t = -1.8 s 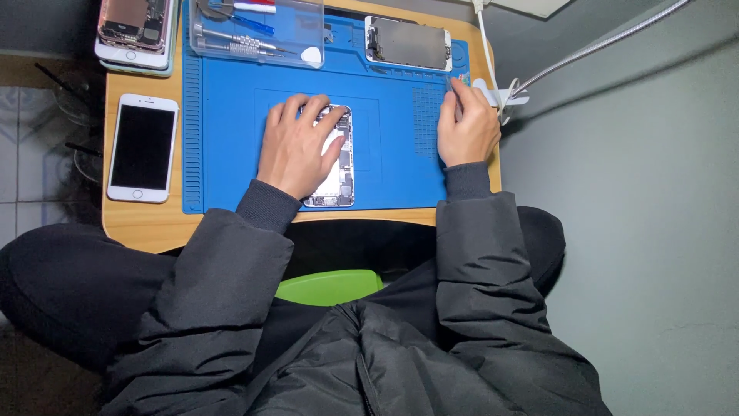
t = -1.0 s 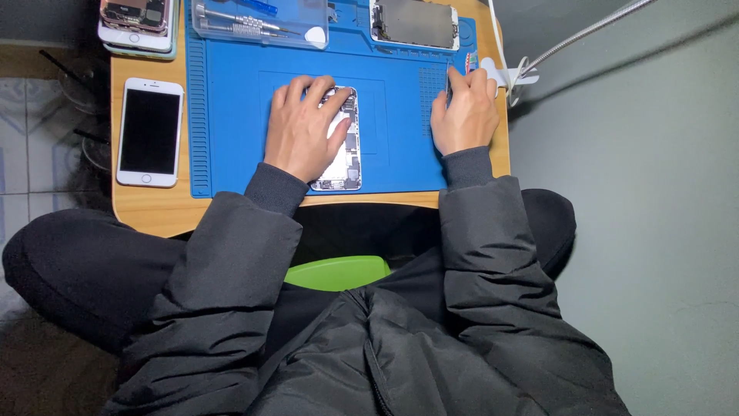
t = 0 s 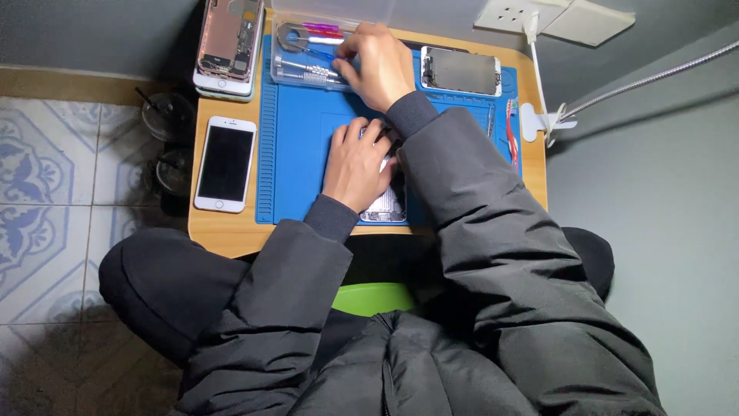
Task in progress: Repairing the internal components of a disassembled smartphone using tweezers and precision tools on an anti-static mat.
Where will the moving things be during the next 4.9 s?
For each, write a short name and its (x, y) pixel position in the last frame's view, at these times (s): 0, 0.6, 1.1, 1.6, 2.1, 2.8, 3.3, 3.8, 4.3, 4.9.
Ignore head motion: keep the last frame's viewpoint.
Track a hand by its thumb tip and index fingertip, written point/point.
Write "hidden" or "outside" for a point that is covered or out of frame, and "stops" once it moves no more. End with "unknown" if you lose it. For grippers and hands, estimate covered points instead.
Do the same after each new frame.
small blue screwdriver: (321, 54) (433, 98) (426, 111) (422, 111) stops
left hand: (392, 157)/(387, 143) (397, 155)/(399, 132) stops
right hand: (337, 57)/(342, 54) (428, 105)/(438, 93) (413, 120)/(435, 97) (408, 121)/(433, 99) (407, 121)/(432, 100) (411, 121)/(426, 108) (415, 114)/(421, 111) stops

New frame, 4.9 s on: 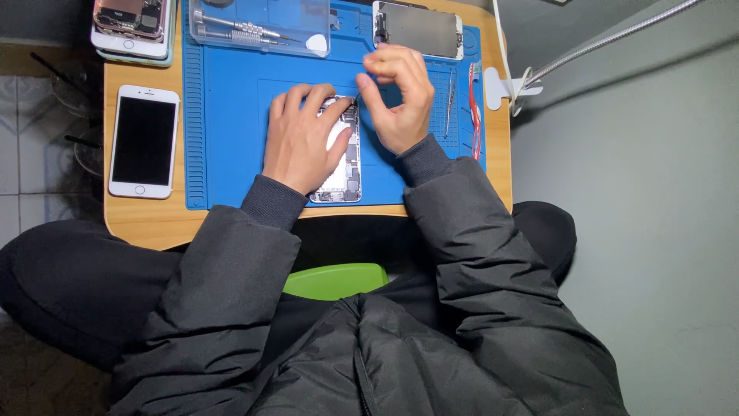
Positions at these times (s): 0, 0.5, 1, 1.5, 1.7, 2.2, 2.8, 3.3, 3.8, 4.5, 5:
small blue screwdriver: (366, 76) (360, 80) (363, 82) (363, 81) (360, 80) (360, 79) (388, 60) (393, 60) (385, 68) (389, 63) (406, 119)
left hand: (349, 128)/(349, 103) (349, 129)/(345, 99) (349, 128)/(345, 102) (349, 128)/(345, 103) (348, 128)/(346, 107) (348, 129)/(347, 108) (347, 128)/(345, 106) (349, 127)/(349, 104) (348, 128)/(346, 109) (346, 125)/(337, 116) (361, 128)/(362, 119)
right hand: (362, 73)/(364, 72) (361, 73)/(361, 65) (356, 75)/(365, 77) (358, 76)/(365, 74) (356, 77)/(362, 72) (357, 77)/(362, 68) (381, 65)/(398, 42) (385, 61)/(389, 63) (380, 63)/(378, 61) (384, 61)/(384, 60) (410, 109)/(407, 110)

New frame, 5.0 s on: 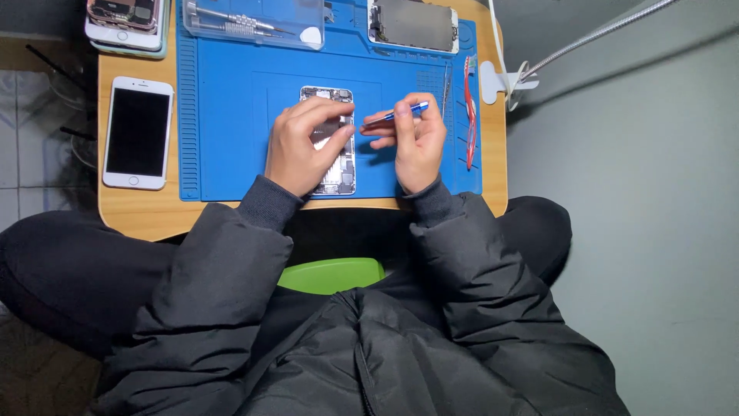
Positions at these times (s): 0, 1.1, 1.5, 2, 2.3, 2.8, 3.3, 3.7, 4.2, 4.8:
metal tweezers: (446, 92) (446, 92) (446, 92) (446, 92) (446, 92) (444, 90) (430, 93) (414, 97) (411, 101) (391, 138)
small blue screwdriver: (398, 113) (406, 90) (325, 27) outside outside stops
left hand: (354, 123)/(355, 114) (345, 125)/(350, 126) (336, 128)/(332, 133) (304, 109)/(308, 111) (316, 111)/(314, 112) (322, 112)/(324, 114) (336, 121)/(332, 121) (339, 123)/(329, 128) (335, 121)/(332, 121) (336, 123)/(337, 124)
right hand: (403, 103)/(400, 105) (406, 91)/(410, 88) (325, 32)/(328, 16) (253, 5)/outside (299, 8)/(301, 4) (441, 93)/(448, 87) (437, 96)/(431, 98) (403, 97)/(407, 98) (397, 101)/(398, 98) (368, 136)/(367, 136)

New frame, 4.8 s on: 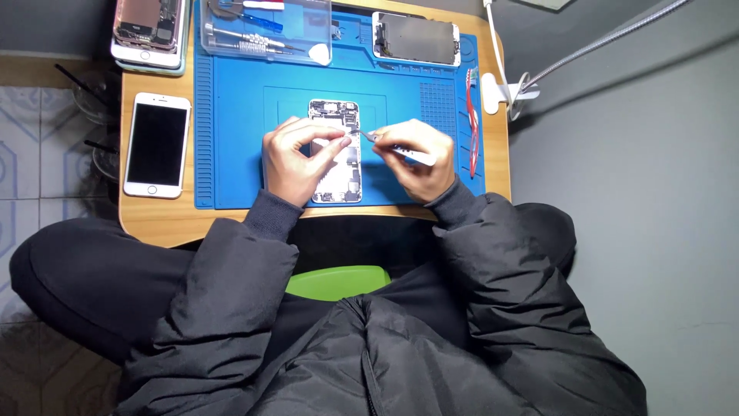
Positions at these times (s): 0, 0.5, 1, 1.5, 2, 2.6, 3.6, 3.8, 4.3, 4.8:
metal tweezers: (398, 149) (389, 152) (389, 151) (391, 145) (393, 146) (399, 127) (387, 86) (379, 91) (371, 92) (371, 94)
left hand: (346, 135)/(346, 136) (347, 135)/(346, 136) (347, 137)/(346, 138) (348, 137)/(349, 135) (344, 136)/(348, 135) (348, 142)/(337, 121) (351, 145)/(344, 111) stops
right hand: (375, 147)/(375, 147) (372, 150)/(368, 149) (371, 149)/(367, 151) (370, 142)/(373, 145) (369, 141)/(372, 145) (384, 123)/(384, 122) (374, 83)/(373, 93) (369, 88)/(368, 97) (362, 90)/(362, 99) (359, 92)/(362, 101)

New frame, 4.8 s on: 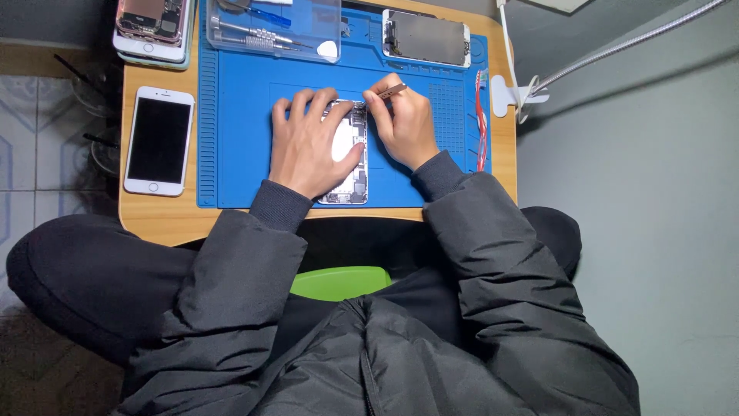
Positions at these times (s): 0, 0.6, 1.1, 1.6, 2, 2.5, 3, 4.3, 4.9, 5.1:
metal tweezers: (383, 95) (384, 96) (392, 105) (386, 110) stops

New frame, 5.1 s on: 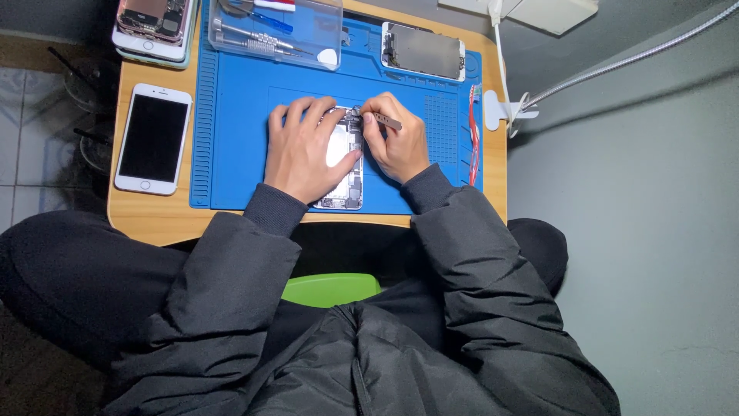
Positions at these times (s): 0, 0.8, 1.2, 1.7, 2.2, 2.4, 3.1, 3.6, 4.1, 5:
metal tweezers: (381, 118) (382, 117) (381, 118) (381, 118) (380, 117) (381, 114) (400, 107) (412, 107) (425, 107) (399, 135)
opened phone chassis with exposed logic board: (338, 158) (339, 158) (338, 159) (338, 158) (338, 159) (338, 158) (337, 158) (337, 155) (343, 153) (359, 164)
left hand: (355, 151)/(342, 117) (355, 151)/(342, 116) (356, 151)/(343, 116) (355, 152)/(342, 116) (355, 151)/(342, 116) (355, 152)/(342, 116) (355, 153)/(341, 112) (344, 162)/(333, 107) (350, 142)/(322, 100) (346, 192)/(319, 127)
right hand: (368, 111)/(363, 113) (368, 110)/(364, 113) (369, 111)/(364, 113) (366, 111)/(362, 112) (369, 110)/(364, 114) (368, 108)/(365, 106) (383, 105)/(385, 98) (394, 103)/(396, 101) (405, 102)/(408, 98) (376, 130)/(377, 129)

